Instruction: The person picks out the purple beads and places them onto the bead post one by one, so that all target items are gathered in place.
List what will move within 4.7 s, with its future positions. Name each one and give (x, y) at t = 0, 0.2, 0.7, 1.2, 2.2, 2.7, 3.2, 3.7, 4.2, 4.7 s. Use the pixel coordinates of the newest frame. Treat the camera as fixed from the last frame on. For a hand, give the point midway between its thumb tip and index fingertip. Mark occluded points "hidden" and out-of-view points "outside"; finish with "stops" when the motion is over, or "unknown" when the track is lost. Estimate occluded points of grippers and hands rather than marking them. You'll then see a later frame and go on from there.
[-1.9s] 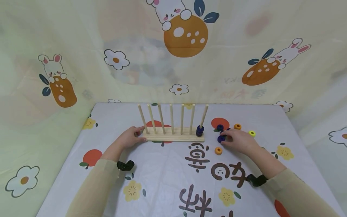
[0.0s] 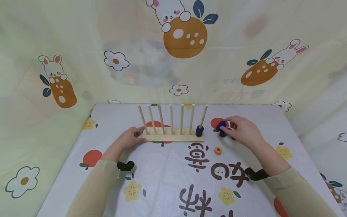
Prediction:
purple bead: (222, 125) (222, 122) (220, 117) (219, 112) (211, 103) (208, 104) (207, 104) (206, 106) (206, 106) (200, 125)
right hand: (227, 125) (226, 124) (225, 118) (224, 113) (216, 104) (214, 105) (212, 105) (211, 106) stops

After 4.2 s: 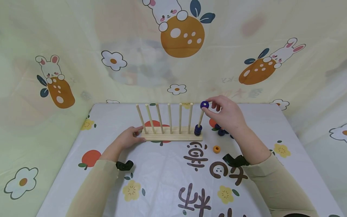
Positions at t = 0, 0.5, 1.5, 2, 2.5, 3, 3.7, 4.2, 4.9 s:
purple bead: (204, 105) (199, 124) stops
right hand: (209, 106) (208, 107) (218, 111) (226, 119) (232, 128) (236, 133) (238, 135) (238, 135) (239, 132)

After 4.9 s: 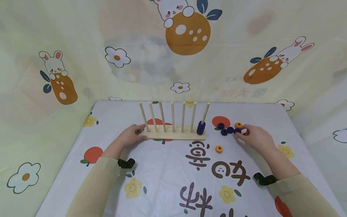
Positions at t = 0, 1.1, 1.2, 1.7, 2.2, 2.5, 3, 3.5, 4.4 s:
purple bead: (237, 131) (234, 124) (233, 124) (230, 120) (227, 117) (226, 114) (224, 110) (221, 106) (211, 101)
right hand: (242, 132) (239, 126) (238, 125) (235, 122) (232, 118) (231, 115) (230, 112) (227, 107) (217, 103)

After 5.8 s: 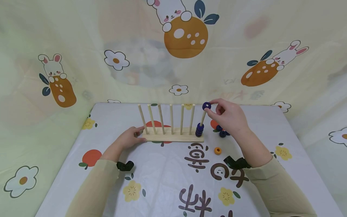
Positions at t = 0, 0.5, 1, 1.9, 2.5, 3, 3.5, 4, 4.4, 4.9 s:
purple bead: (207, 106) (206, 106) (201, 123) stops
right hand: (212, 107) (212, 108) (212, 108) (216, 111) (222, 115) (226, 120) (229, 126) (232, 129) stops

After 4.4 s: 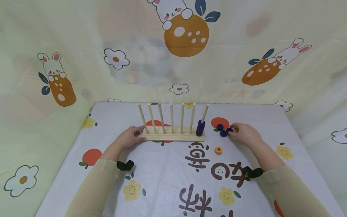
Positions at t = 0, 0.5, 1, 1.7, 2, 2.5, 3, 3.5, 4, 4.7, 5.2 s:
purple bead: (229, 130) (229, 130) (230, 129) (230, 126) (230, 124) (229, 120) (227, 118) (225, 116) (222, 111) (217, 106) (212, 104)
right hand: (233, 130) (234, 131) (234, 130) (235, 127) (234, 125) (233, 121) (231, 119) (229, 117) (226, 113) (222, 107) (218, 105)

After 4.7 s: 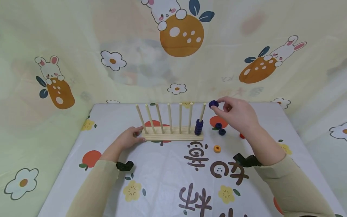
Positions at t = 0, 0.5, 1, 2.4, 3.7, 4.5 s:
purple bead: (214, 104) (209, 103) (207, 103) (205, 104) (201, 119) (201, 119)
right hand: (219, 106) (215, 104) (213, 104) (210, 105) (213, 107) (219, 114)

